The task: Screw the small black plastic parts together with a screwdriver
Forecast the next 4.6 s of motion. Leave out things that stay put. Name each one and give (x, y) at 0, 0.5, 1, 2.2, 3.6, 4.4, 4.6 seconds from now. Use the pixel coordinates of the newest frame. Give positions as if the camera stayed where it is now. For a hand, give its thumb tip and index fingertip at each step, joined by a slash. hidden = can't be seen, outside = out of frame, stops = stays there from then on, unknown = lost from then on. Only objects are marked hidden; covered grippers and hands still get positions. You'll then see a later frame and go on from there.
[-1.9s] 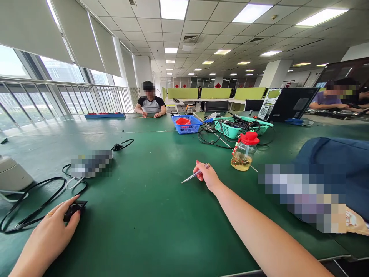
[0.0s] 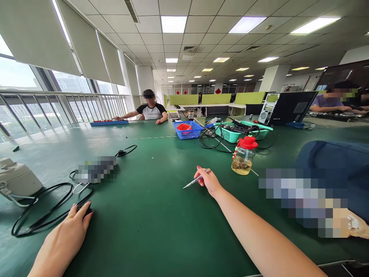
slim silver screwdriver: (197, 179) (197, 178) (199, 180) (189, 187) (186, 193) (194, 179) (193, 181)
black plastic housing: (83, 212) (85, 213) (101, 214) (176, 184) (174, 181) (176, 183) (176, 183)
small round black plastic insert: hidden hidden hidden hidden (173, 177) (181, 170) (181, 170)
right hand: (196, 165)/(195, 178) (196, 166)/(195, 178) (197, 164)/(198, 180) (181, 187)/(187, 190) (179, 191)/(183, 196) (189, 170)/(191, 182) (187, 173)/(190, 186)

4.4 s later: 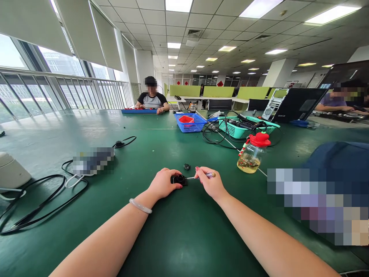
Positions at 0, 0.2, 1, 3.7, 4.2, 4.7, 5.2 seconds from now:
slim silver screwdriver: (201, 177) (200, 180) (196, 180) (204, 169) stops
black plastic housing: (179, 180) (180, 180) (178, 178) (69, 220) (72, 218) stops
black rectangular plastic frame: hidden hidden hidden (80, 200) (80, 200) (80, 200) (88, 191)
left hand: (181, 186)/(181, 175) (181, 186)/(182, 175) (181, 181)/(183, 173) (62, 203)/(67, 202) unknown
right hand: (196, 167)/(197, 180) (194, 171)/(197, 185) (190, 176)/(191, 185) (206, 160)/(202, 168) stops

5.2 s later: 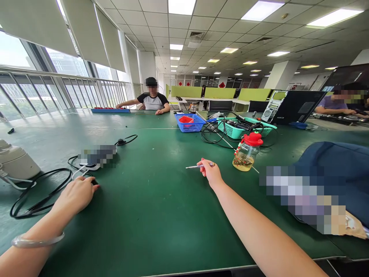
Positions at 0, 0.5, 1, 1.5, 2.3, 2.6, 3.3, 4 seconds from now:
slim silver screwdriver: (200, 166) (200, 166) (199, 166) (199, 166) (197, 161) (186, 172) (188, 188) (185, 190)
black plastic housing: (80, 203) (80, 203) (81, 199) (82, 199) (146, 179) (175, 176) stops
black rectangular plastic frame: (93, 182) (82, 187) (86, 194) hidden hidden hidden hidden hidden
left hand: (97, 181)/(92, 177) (81, 188)/(78, 184) (88, 194)/(88, 181) (87, 195)/(88, 181) (145, 182)/(152, 171) (174, 178)/(182, 173) (174, 178)/(177, 167) (174, 178)/(178, 170)
right hand: (200, 158)/(197, 165) (200, 158)/(197, 165) (200, 158)/(197, 166) (199, 158)/(197, 166) (195, 164)/(193, 161) (185, 176)/(182, 174) (185, 188)/(183, 189) (181, 191)/(181, 190)

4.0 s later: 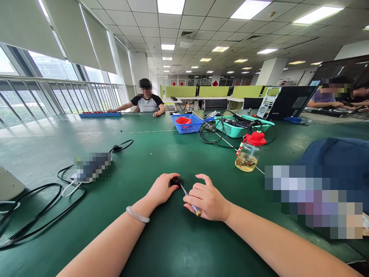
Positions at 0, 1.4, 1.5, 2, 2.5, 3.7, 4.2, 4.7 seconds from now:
slim silver screwdriver: (191, 201) (186, 205) (187, 205) (197, 188) (189, 205) (191, 186) (192, 189) (198, 179)
left hand: (176, 186)/(180, 176) (176, 186)/(180, 176) (176, 186)/(180, 176) (178, 186)/(180, 177) (177, 186)/(180, 177) (177, 187)/(176, 165) stops
right hand: (186, 203)/(186, 201) (181, 202)/(187, 207) (182, 202)/(187, 207) (192, 185)/(194, 190) (182, 204)/(187, 207) (187, 189)/(187, 189) (189, 191)/(185, 190) (196, 175)/(192, 180)

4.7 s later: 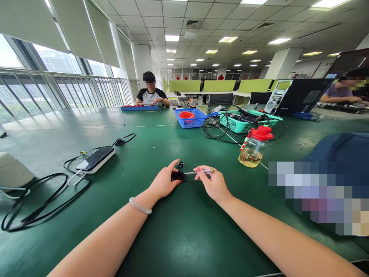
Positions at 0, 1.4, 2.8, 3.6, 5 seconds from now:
slim silver screwdriver: (199, 172) (193, 189) (198, 173) (193, 172) (199, 169)
black plastic housing: (179, 177) (179, 177) (180, 176) (181, 177) (111, 191)
left hand: (179, 181)/(179, 160) (179, 182)/(182, 164) (171, 170)/(174, 159) (183, 179)/(184, 174) (114, 188)/(116, 187)
right hand: (197, 168)/(193, 173) (189, 187)/(186, 190) (196, 175)/(193, 175) (192, 176)/(186, 172) (201, 169)/(195, 169)

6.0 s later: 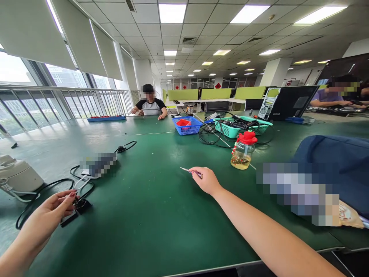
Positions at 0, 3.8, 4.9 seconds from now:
slim silver screwdriver: (192, 172) (192, 173) (193, 180)
black plastic housing: (83, 207) hidden (180, 183)
right hand: (193, 172)/(188, 172) (193, 174)/(187, 174) (191, 179)/(189, 180)

